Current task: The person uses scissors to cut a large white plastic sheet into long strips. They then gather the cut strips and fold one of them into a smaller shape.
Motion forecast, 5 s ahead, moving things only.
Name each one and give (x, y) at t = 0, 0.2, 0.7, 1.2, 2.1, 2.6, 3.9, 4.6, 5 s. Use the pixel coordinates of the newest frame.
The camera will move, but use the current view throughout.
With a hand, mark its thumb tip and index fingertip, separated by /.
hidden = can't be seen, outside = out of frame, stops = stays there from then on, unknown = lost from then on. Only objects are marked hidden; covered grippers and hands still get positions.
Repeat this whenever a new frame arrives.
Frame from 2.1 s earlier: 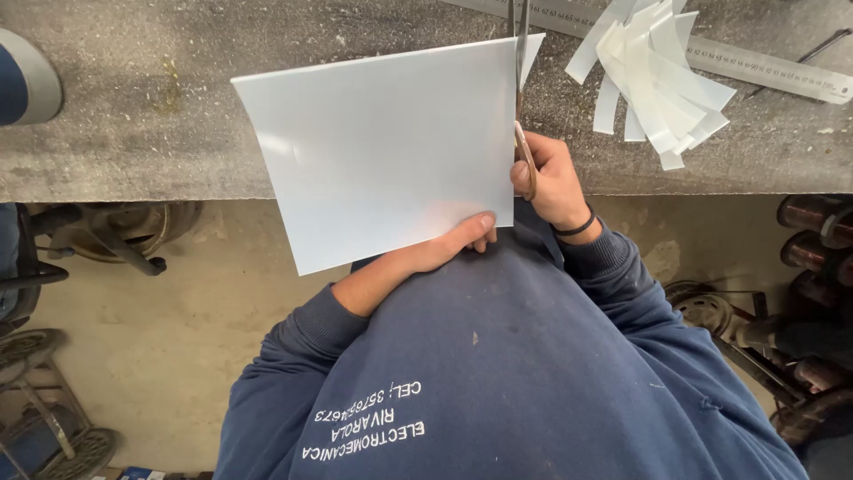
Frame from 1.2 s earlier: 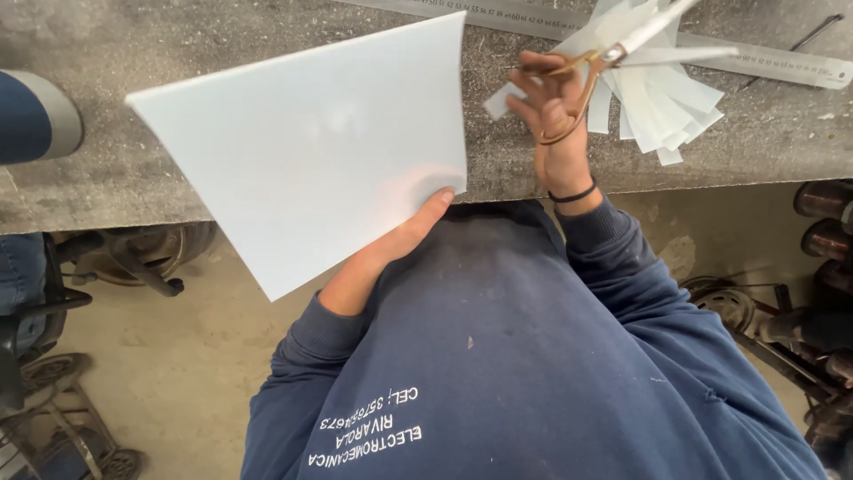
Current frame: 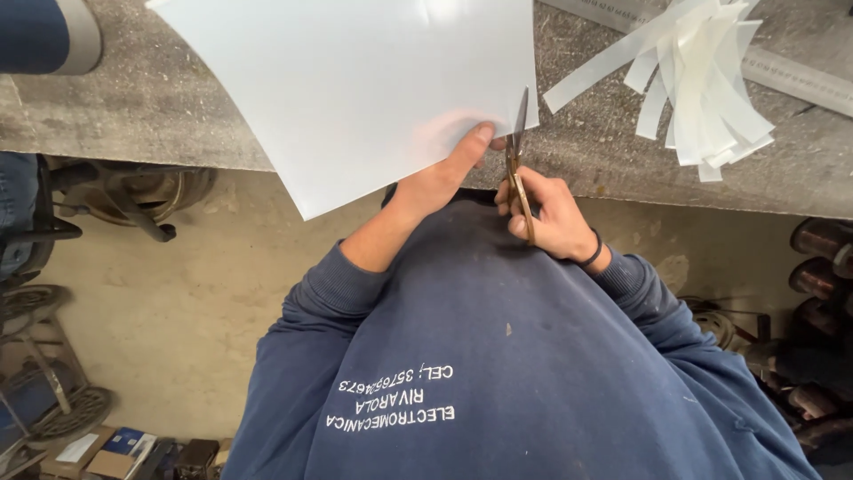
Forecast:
white plastic sheet: (373, 73) (375, 75) (365, 88) (344, 98) (356, 97) (387, 117) (402, 126) (416, 134) (411, 129)
brass-handled scissors: (513, 157) (512, 158) (507, 160) (508, 164) (510, 162) (529, 169) (527, 159) (541, 136) (538, 135)
left hand: (489, 134)/(500, 148) (489, 133)/(499, 145) (486, 139)/(493, 149) (487, 138)/(495, 149) (490, 148)/(497, 161) (511, 180)/(511, 192) (506, 195)/(504, 220) (512, 207)/(506, 234) (511, 205)/(504, 234)
right hand: (507, 228)/(497, 197) (506, 228)/(498, 203) (501, 230)/(496, 208) (500, 232)/(503, 215) (497, 226)/(503, 218) (508, 232)/(508, 213) (505, 218)/(515, 216) (526, 198)/(519, 199) (523, 198)/(516, 200)

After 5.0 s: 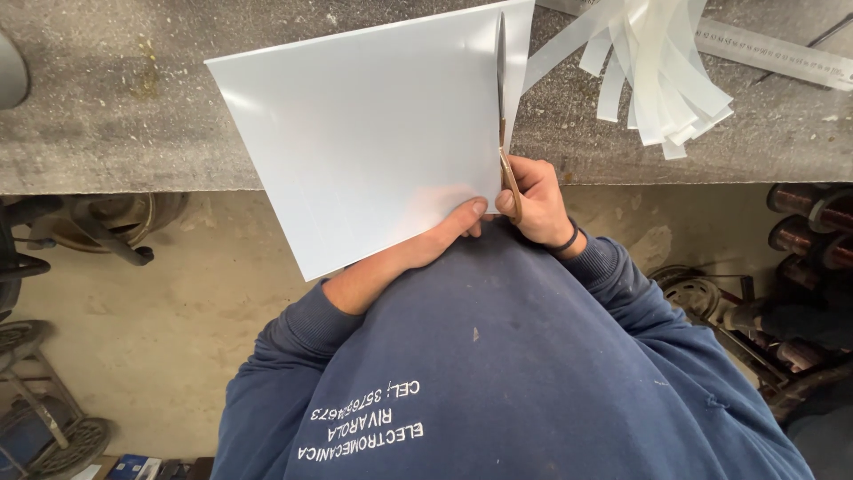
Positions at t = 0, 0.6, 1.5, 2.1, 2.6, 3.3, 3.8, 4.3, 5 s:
white plastic sheet: (371, 133) (365, 127) (394, 136) (381, 137) (335, 116) (347, 79) (318, 88) (334, 86) (342, 88)
brass-handled scissors: (503, 127) (502, 119) (524, 106) (524, 76) (660, 46) (530, 132) (488, 163) (478, 164) (477, 164)
translucent plastic strip: (573, 37) (573, 37) (573, 37) (573, 37) (588, 42) (601, 47) stops
left hand: (482, 203)/(479, 232) (479, 201)/(481, 227) (491, 213)/(488, 239) (484, 208)/(486, 227) (451, 186)/(432, 136) (445, 153)/(465, 169) (425, 132)/(455, 147) (437, 143)/(456, 155) (438, 136)/(456, 145)
right hand: (493, 196)/(488, 195) (488, 194)/(491, 200) (505, 160)/(497, 160) (511, 137)/(501, 147) (584, 84)/(588, 40) (526, 213)/(493, 161) (496, 240)/(475, 199) (485, 241)/(475, 207) (482, 238)/(474, 211)

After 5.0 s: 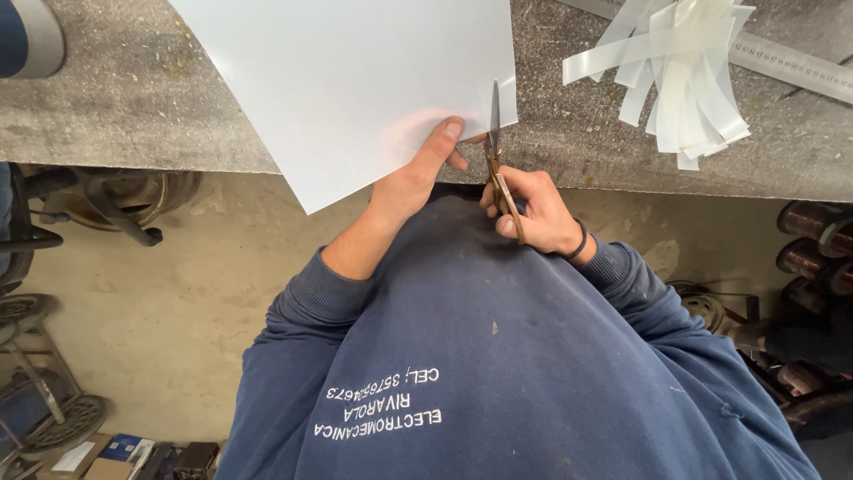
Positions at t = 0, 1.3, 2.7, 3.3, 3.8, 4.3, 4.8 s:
white plastic sheet: (367, 69) (350, 97) (390, 94) (405, 101) (397, 101) (421, 103) (412, 106)
brass-handled scissors: (493, 157) (491, 150) (508, 141) (515, 131) (513, 131) (533, 116) (527, 114)
left hand: (459, 124)/(475, 135) (443, 113)/(473, 115) (474, 157)/(493, 173) (483, 171)/(490, 196) (487, 171)/(494, 198) (495, 190)/(496, 216) (494, 190)/(496, 219)
right hand: (495, 230)/(487, 205) (485, 217)/(497, 212) (495, 214)/(500, 207) (497, 197)/(499, 198) (496, 199)/(504, 200) (518, 182)/(516, 184) (506, 177)/(513, 184)

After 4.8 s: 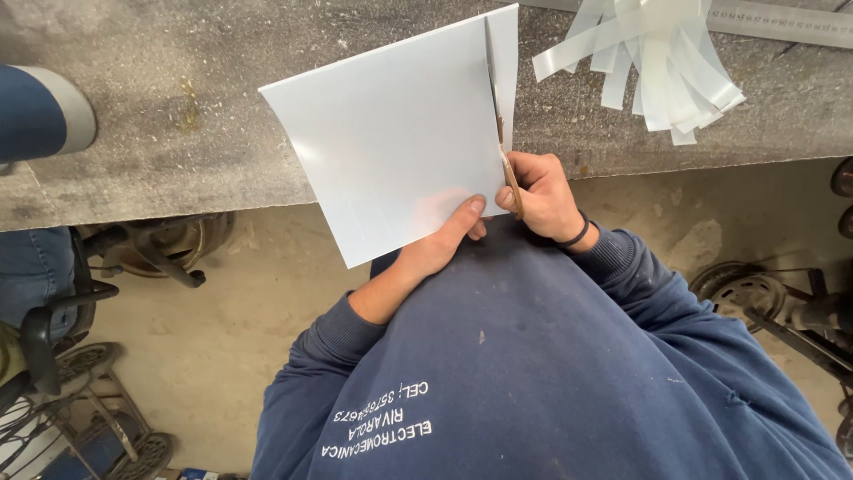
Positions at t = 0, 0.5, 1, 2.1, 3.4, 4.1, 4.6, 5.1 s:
white plastic sheet: (393, 133) (389, 132) (386, 129) (349, 138) (330, 97) (334, 104) stops
brass-handled scissors: (500, 127) (497, 125) (491, 130) (627, 29) (479, 165) (468, 167) stops
left hand: (481, 201)/(488, 229) (477, 198)/(485, 228) (470, 189)/(478, 223) (436, 179)/(424, 149) (414, 139)/(434, 143) (424, 142)/(439, 147) (426, 143)/(443, 150) (423, 140)/(443, 142)
right hand: (486, 189)/(499, 193) (488, 189)/(505, 197) (475, 203)/(473, 197) (562, 72)/(558, 15) (492, 231)/(482, 212) (480, 233)/(478, 218) (479, 231)/(479, 216) (479, 231)/(487, 216)

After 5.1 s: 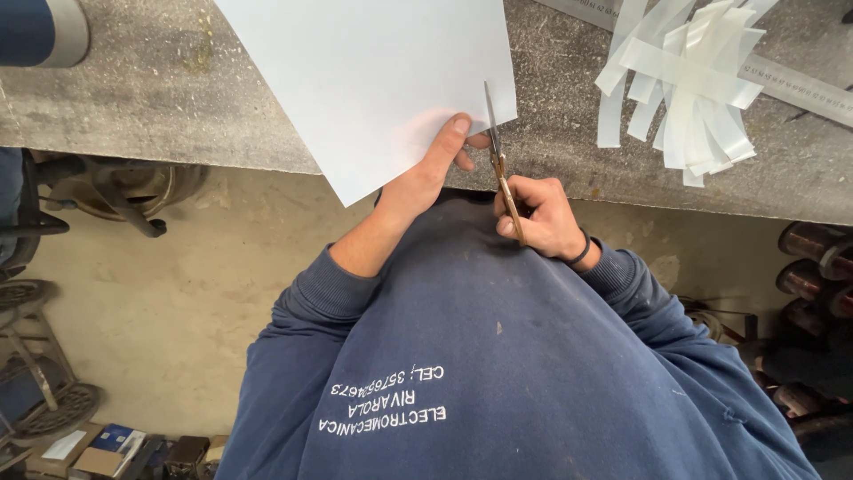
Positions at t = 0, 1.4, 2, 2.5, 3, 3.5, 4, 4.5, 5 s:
white plastic sheet: (380, 73) (403, 79) (419, 96) (417, 95) (438, 102) (430, 101) (435, 104) (437, 108) (440, 113)
brass-handled scissors: (497, 157) (508, 155) (513, 148) (512, 143) (532, 133) (525, 133) (529, 126) stops
left hand: (465, 124)/(480, 130) (481, 147)/(493, 166) (493, 169)/(498, 194) (494, 168)/(498, 195) (505, 180)/(504, 209) (503, 179)/(496, 215) (504, 187)/(498, 216) (505, 186)/(499, 220) (503, 189)/(498, 224)
right hand: (496, 227)/(501, 214) (499, 218)/(505, 212) (501, 214)/(504, 210) (498, 210)/(505, 208) (507, 196)/(509, 197) (509, 195)/(514, 202) (515, 182)/(514, 191) (510, 174)/(514, 183) (530, 183)/(514, 179)

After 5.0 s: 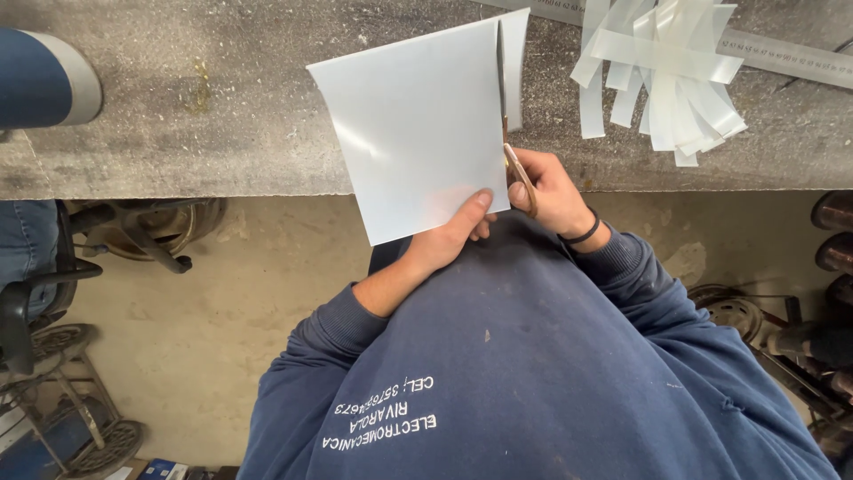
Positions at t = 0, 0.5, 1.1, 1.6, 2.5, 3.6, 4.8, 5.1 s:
white plastic sheet: (418, 129) (409, 129) (423, 133) (362, 114) (433, 107) (374, 40) (365, 53) (364, 48)
brass-handled scissors: (505, 127) (497, 132) (516, 85) (610, 43) (549, 99) (477, 157) stops
translucent plastic strip: hidden hidden (532, 42) outside outside stops
left hand: (488, 195)/(488, 229) (482, 191)/(492, 219) (487, 200)/(494, 221) (440, 173)/(440, 194) (491, 149)/(471, 161) (433, 133)/(460, 144) stops
right hand: (508, 187)/(498, 184) (490, 196)/(501, 192) (506, 149)/(505, 166) (586, 79)/(536, 60) (501, 147)/(509, 127) (474, 217)/(473, 202) (473, 223)/(478, 212) (475, 223)/(484, 216)

